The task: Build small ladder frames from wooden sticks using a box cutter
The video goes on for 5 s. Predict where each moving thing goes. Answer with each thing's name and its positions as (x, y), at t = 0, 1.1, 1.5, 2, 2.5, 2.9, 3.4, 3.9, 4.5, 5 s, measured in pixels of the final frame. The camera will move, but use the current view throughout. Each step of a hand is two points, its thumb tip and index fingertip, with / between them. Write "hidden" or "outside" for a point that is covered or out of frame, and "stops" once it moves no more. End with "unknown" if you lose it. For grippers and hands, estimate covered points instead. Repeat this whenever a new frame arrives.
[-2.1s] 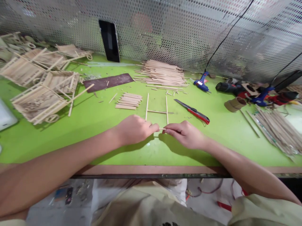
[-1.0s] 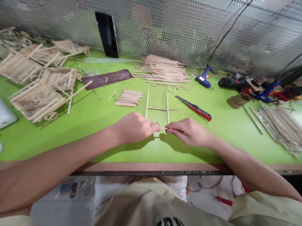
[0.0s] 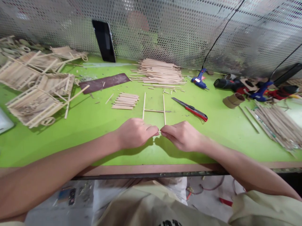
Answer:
short wooden stick: (158, 131) (158, 131) (158, 132) (158, 128) (158, 132) (158, 131) (157, 133) (158, 135) (159, 136) (150, 130)
left hand: (158, 133)/(152, 134) (157, 131)/(152, 132) (157, 132)/(151, 135) (157, 129)/(153, 131) (157, 133)/(154, 134) (156, 132)/(153, 134) (154, 132)/(152, 135) (153, 135)/(154, 135) (156, 135)/(157, 135) (155, 132)/(142, 132)
right hand: (164, 134)/(163, 138) (162, 133)/(162, 137) (163, 135)/(162, 140) (162, 130)/(162, 133) (164, 134)/(161, 137) (164, 134)/(161, 138) (160, 135)/(160, 140) (157, 140)/(166, 144) (162, 138)/(169, 143) (159, 131)/(173, 137)

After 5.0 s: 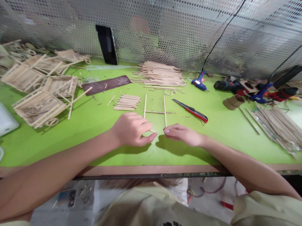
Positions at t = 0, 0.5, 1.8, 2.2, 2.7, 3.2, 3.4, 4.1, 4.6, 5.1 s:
H-shaped wooden stick frame: (155, 112) (155, 112) (155, 112) (155, 112) (155, 112) (156, 113) (159, 118) (161, 121) stops
short wooden stick: (151, 131) (148, 132) hidden hidden (147, 122) (147, 123) (151, 129) (172, 133) (172, 132) (165, 134)
short wooden stick: (166, 133) hidden (167, 129) (166, 129) (165, 126) (163, 129) hidden hidden hidden hidden
left hand: (156, 133)/(143, 133) (152, 132)/(139, 137) (139, 115)/(138, 112) (139, 115)/(136, 120) (147, 113)/(143, 120) (151, 121)/(150, 113) (152, 126)/(153, 119) (152, 132)/(156, 122) stops
right hand: (160, 132)/(174, 137) (169, 137)/(182, 138) (164, 130)/(167, 135) (164, 131)/(169, 135) (164, 129)/(164, 131) (163, 131)/(160, 132) (161, 134)/(160, 134) (168, 122)/(175, 132) (176, 122)/(182, 130) (169, 128)/(175, 130)

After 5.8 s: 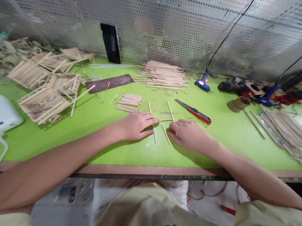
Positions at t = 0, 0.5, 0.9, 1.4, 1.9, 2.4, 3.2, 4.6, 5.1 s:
short wooden stick: (166, 135) (166, 135) (157, 138) (158, 134) (158, 133) (160, 134) (156, 135) (156, 138) (147, 105)
short wooden stick: hidden hidden (163, 141) (160, 146) (169, 140) (164, 133) (158, 136) (157, 142) (147, 107)
left hand: (154, 131)/(158, 122) (154, 132)/(159, 122) (154, 131)/(158, 122) (154, 131)/(159, 123) (154, 131)/(159, 123) (153, 131)/(161, 123) (155, 132)/(162, 122) (160, 142)/(154, 138) (139, 104)/(138, 107)
right hand: (169, 132)/(173, 134) (177, 133)/(170, 134) (168, 138)/(166, 140) (165, 145)/(165, 147) (174, 147)/(179, 151) (167, 131)/(165, 131) (161, 135)/(159, 130) (160, 140)/(162, 140) (172, 126)/(165, 118)

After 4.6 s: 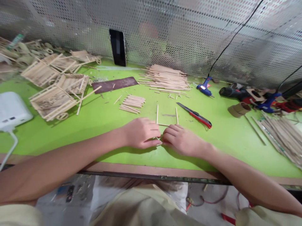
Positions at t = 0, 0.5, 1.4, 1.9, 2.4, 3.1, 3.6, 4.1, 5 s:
short wooden stick: (158, 139) (150, 107) hidden hidden hidden hidden hidden hidden hidden
short wooden stick: (159, 143) (150, 109) hidden hidden hidden hidden hidden hidden hidden
left hand: (162, 142)/(156, 139) (142, 106)/(141, 108) (129, 96)/(127, 97) (128, 97)/(127, 98) (133, 97)/(132, 94) (136, 91)/(138, 94) (138, 98)/(138, 99) (137, 98)/(138, 98) (134, 99)/(138, 97)
right hand: (162, 141)/(163, 142) (174, 128)/(167, 120) (170, 129)/(165, 125) (170, 129)/(164, 126) (169, 130)/(164, 127) (169, 130)/(164, 128) (169, 130)/(164, 128) (169, 130)/(164, 130) (167, 131)/(164, 131)

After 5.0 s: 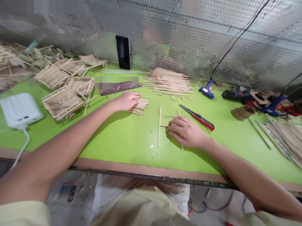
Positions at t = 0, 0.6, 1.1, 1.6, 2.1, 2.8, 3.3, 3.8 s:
left hand: (137, 100)/(142, 99) (137, 96)/(138, 95) (138, 95)/(139, 98) (146, 100)/(141, 102) (144, 99)/(137, 107) (143, 97)/(135, 108) (147, 103)/(138, 107) (147, 108)/(141, 106)

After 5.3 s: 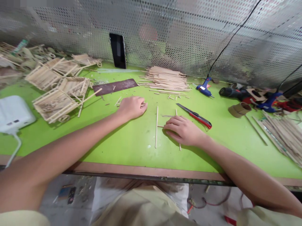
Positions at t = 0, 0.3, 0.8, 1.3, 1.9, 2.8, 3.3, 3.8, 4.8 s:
bunch of short wooden sticks: (141, 106) (138, 107) (132, 108) (133, 107) (140, 108) stops
left hand: (146, 104)/(139, 109) (146, 103)/(139, 107) (134, 83)/(137, 101) (127, 80)/(135, 96) (147, 104)/(144, 102) (146, 98)/(137, 108) (149, 104)/(139, 108) (146, 100)/(138, 107) (144, 101)/(137, 107)

